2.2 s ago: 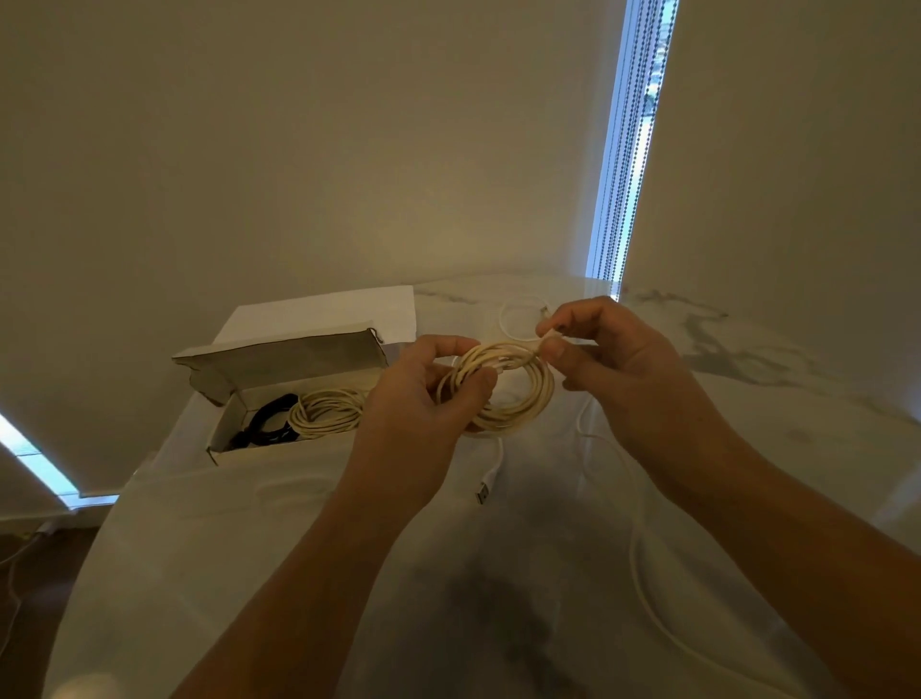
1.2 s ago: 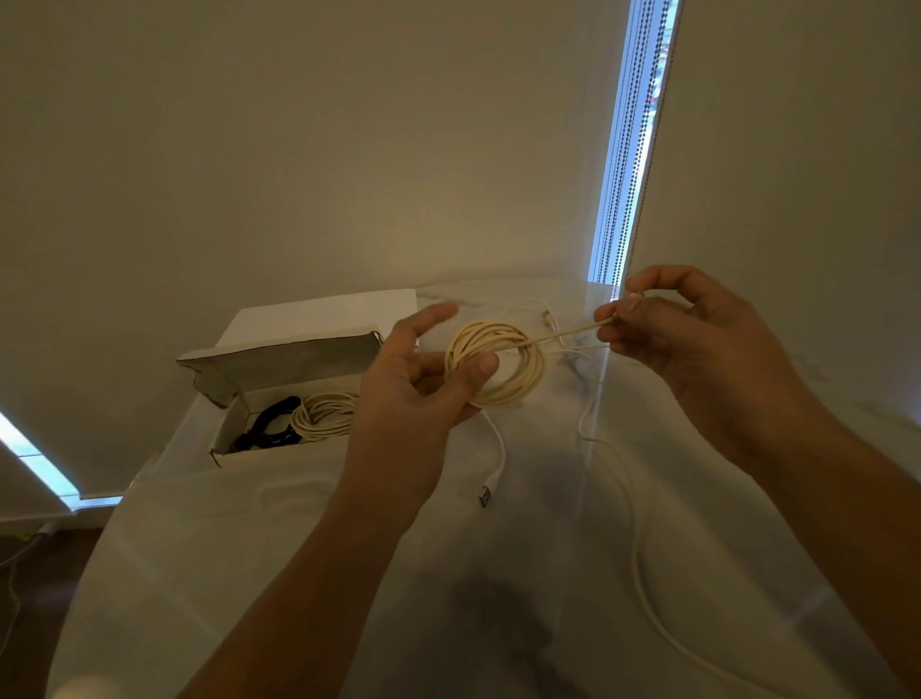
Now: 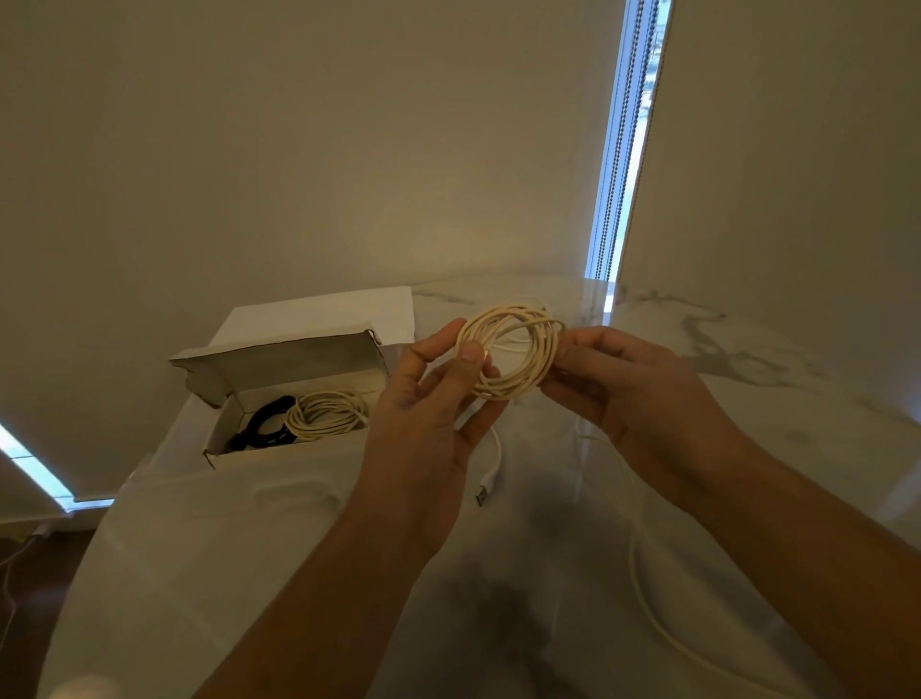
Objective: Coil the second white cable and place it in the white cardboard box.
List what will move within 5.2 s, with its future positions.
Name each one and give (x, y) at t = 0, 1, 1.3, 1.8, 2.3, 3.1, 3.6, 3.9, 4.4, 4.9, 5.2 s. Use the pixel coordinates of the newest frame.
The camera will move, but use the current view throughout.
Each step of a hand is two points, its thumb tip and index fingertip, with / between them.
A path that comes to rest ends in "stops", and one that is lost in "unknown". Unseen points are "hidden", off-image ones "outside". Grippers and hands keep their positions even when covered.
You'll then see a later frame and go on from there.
cream-white USB cable: (508, 352) (512, 358) (510, 361) (501, 367) (493, 362) (501, 374) (471, 370) (377, 391) (312, 398) (335, 398) (338, 402)
left hand: (472, 352)/(473, 324) (479, 357)/(488, 335) (477, 359)/(480, 337) (473, 360)/(471, 339) (465, 351)/(464, 325) (458, 359)/(473, 344) (449, 349)/(443, 334) (333, 366)/(351, 362) (273, 386)/(274, 393) (295, 386)/(306, 388) (301, 384)/(303, 384)
right hand: (562, 349)/(542, 350) (558, 352)/(534, 344) (549, 355)/(519, 348) (551, 329)/(517, 363) (542, 338)/(514, 373) (549, 353)/(548, 360) (515, 353)/(517, 365) (412, 375)/(416, 382) (338, 380)/(334, 384) (354, 381)/(357, 373) (351, 384)/(354, 371)

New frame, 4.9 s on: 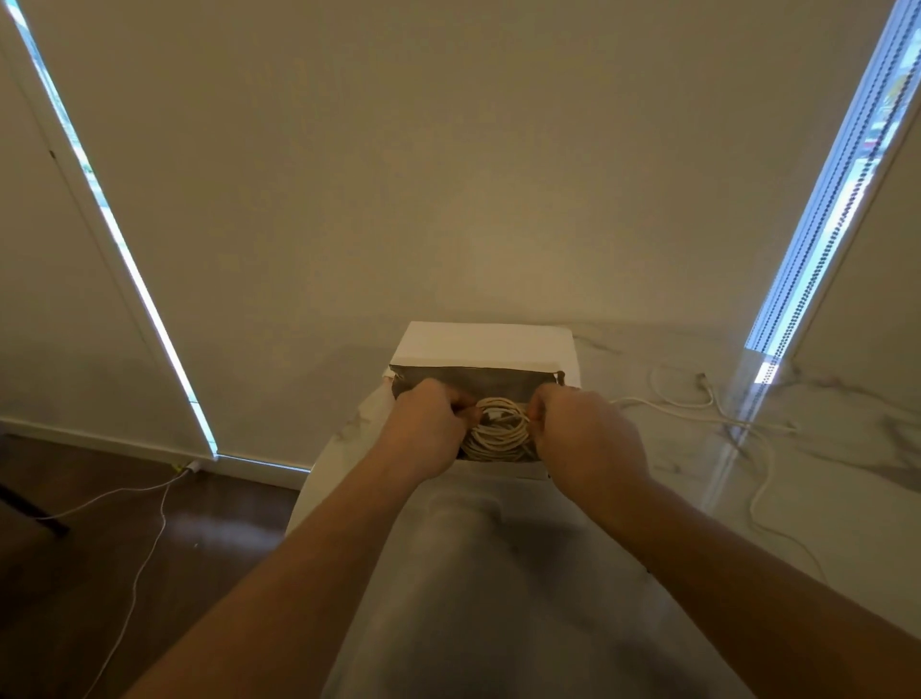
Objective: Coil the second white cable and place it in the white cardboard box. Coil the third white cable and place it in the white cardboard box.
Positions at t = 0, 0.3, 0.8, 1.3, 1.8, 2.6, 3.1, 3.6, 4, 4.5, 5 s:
cream-white USB cable: (499, 424) (501, 428) (503, 429) (521, 430) stops
white USB cable: (767, 461) (767, 461) (767, 461) (767, 461) (736, 481) (910, 568) outside outside (850, 515) outside outside
left hand: (478, 408)/(482, 410) (482, 406)/(480, 406) (473, 395)/(471, 416) (634, 463)/(634, 462) (682, 510)/(684, 498) (706, 528)/(717, 534) (746, 471)/(782, 467) (674, 419)/(697, 392) (639, 406)/(651, 373) (669, 427)/(691, 382) (715, 473)/(772, 476)
right hand: (535, 415)/(536, 408) (532, 417)/(531, 405) (542, 414)/(536, 415) (690, 439)/(690, 473) (683, 532)/(655, 515) (729, 505)/(705, 496) (753, 476)/(733, 478) (723, 492)/(708, 459) (703, 535)/(676, 477) (753, 521)/(737, 532) (828, 462)/(825, 456)

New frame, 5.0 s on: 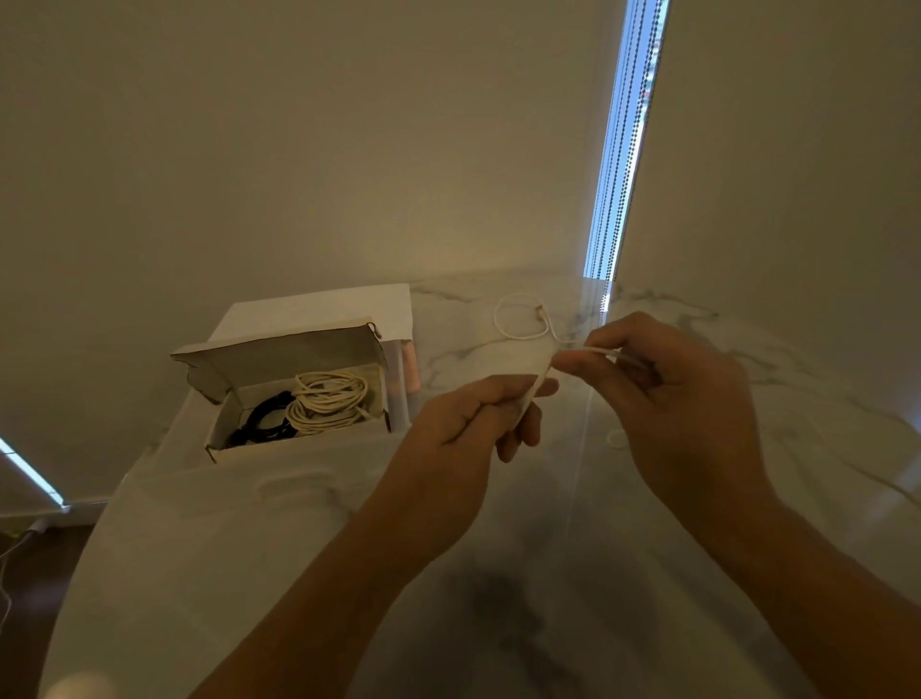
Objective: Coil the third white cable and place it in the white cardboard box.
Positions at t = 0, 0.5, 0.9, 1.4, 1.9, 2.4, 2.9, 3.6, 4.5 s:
white USB cable: (540, 382) (501, 386) (465, 366) (410, 370) (495, 392) (535, 401) (497, 378) (422, 353) (497, 441)
left hand: (497, 392)/(545, 382) (485, 387)/(533, 369) (446, 359)/(472, 333) (397, 349)/(406, 321) (488, 390)/(523, 383) (498, 403)/(550, 391) (476, 369)/(520, 358) (406, 335)/(428, 314) (481, 427)/(523, 444)
right hand: (566, 358)/(575, 354) (558, 363)/(540, 359) (500, 425)/(479, 394) (417, 541)/(398, 495) (509, 415)/(503, 433) (588, 340)/(569, 353) (554, 371)/(535, 370) (474, 463)/(447, 404) (530, 418)/(523, 411)

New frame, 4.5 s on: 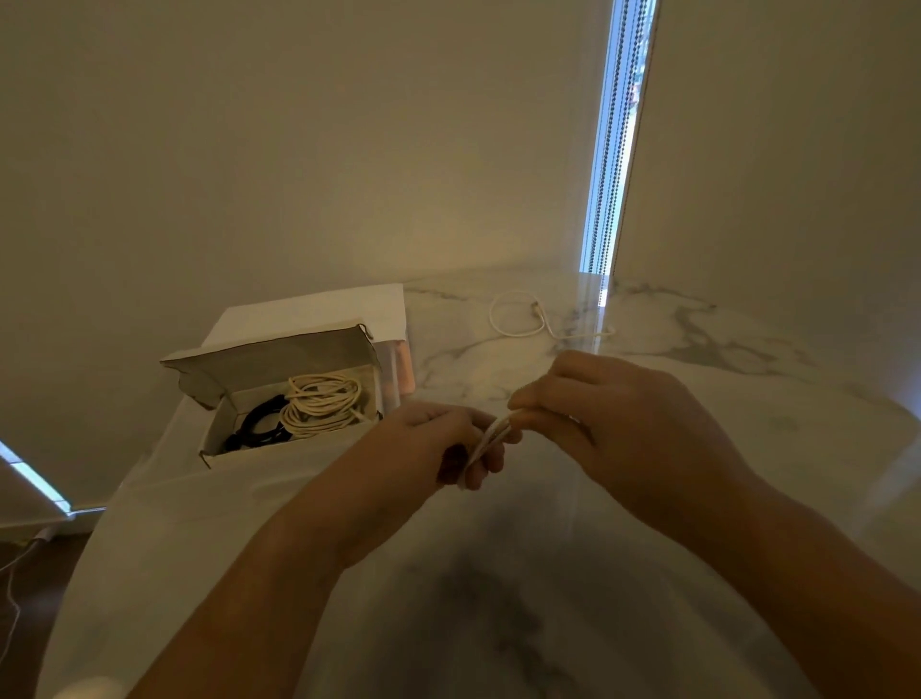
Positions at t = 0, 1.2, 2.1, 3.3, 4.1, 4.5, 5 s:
white USB cable: (488, 441) (440, 366) (487, 398) (436, 363) (458, 388) (503, 415) (493, 390)
left hand: (473, 427)/(516, 443) (416, 347)/(455, 337) (475, 386)/(510, 387) (403, 341)/(444, 331) (451, 375)/(482, 373) (523, 430)/(541, 420) (484, 400)/(509, 379)
right hand: (520, 417)/(514, 409) (486, 437)/(462, 398) (506, 400)/(501, 408) (495, 416)/(483, 414) (488, 430)/(491, 440) (533, 384)/(542, 393) (580, 359)/(555, 354)

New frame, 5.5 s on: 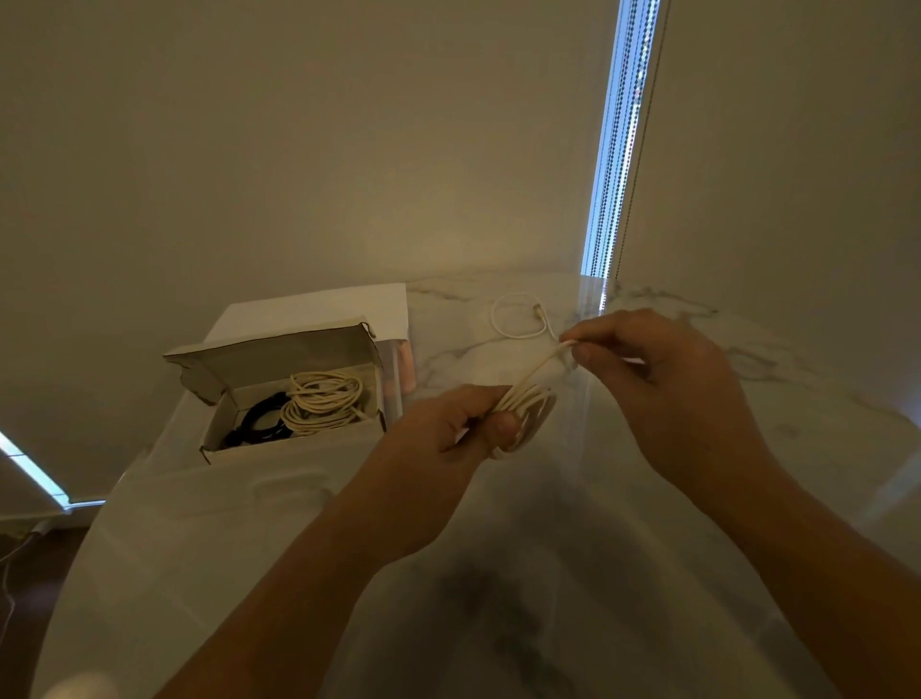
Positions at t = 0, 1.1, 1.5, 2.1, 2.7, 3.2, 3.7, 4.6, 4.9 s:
white USB cable: (522, 412) (512, 410) (513, 404) (484, 401) (493, 406) (494, 398) (516, 390) (501, 380) (505, 379)
left hand: (510, 413)/(530, 392) (490, 398)/(508, 381) (486, 401)/(508, 385) (465, 385)/(482, 378) (477, 391)/(492, 373) (477, 389)/(493, 365) (490, 391)/(518, 365) (472, 376)/(496, 371) (471, 375)/(498, 375)
right hand: (582, 346)/(567, 336) (541, 383)/(516, 383) (500, 440)/(502, 379) (528, 414)/(525, 402) (599, 345)/(591, 344) (616, 336)/(609, 335) (562, 383)/(552, 374) (523, 400)/(514, 421) (515, 405)/(524, 398)

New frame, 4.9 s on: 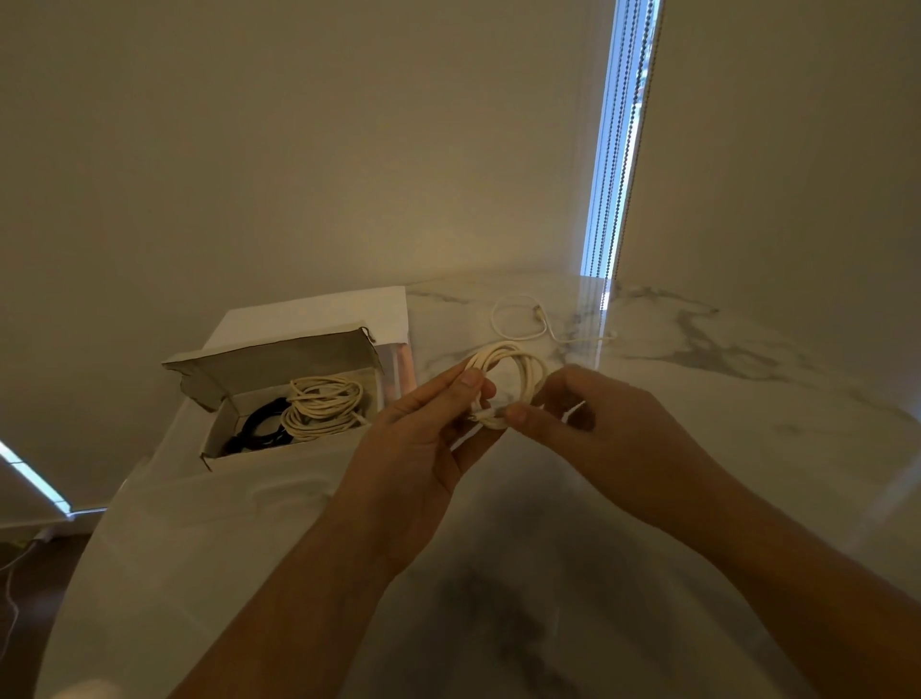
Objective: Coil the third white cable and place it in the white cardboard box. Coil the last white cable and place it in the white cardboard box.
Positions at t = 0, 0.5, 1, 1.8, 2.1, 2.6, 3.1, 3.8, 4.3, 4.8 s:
white USB cable: (505, 383) (512, 396) (511, 391) (346, 371) (270, 397) (242, 397) (247, 408) stops
left hand: (470, 380)/(498, 379) (476, 384)/(507, 385) (488, 387)/(510, 383) (324, 361)/(333, 348) (255, 386)/(230, 395) (205, 389)/(219, 389) (206, 405)/(207, 402) (210, 413)/(212, 408) (269, 362)/(275, 384) (467, 395)/(468, 410)
right hand: (515, 409)/(525, 402) (527, 399)/(533, 436) (534, 393)/(532, 434) (364, 360)/(386, 361) (280, 386)/(306, 386) (244, 377)/(271, 384) (259, 418)/(267, 395) (277, 384)/(289, 398) (401, 354)/(409, 376) (574, 328)/(578, 327)

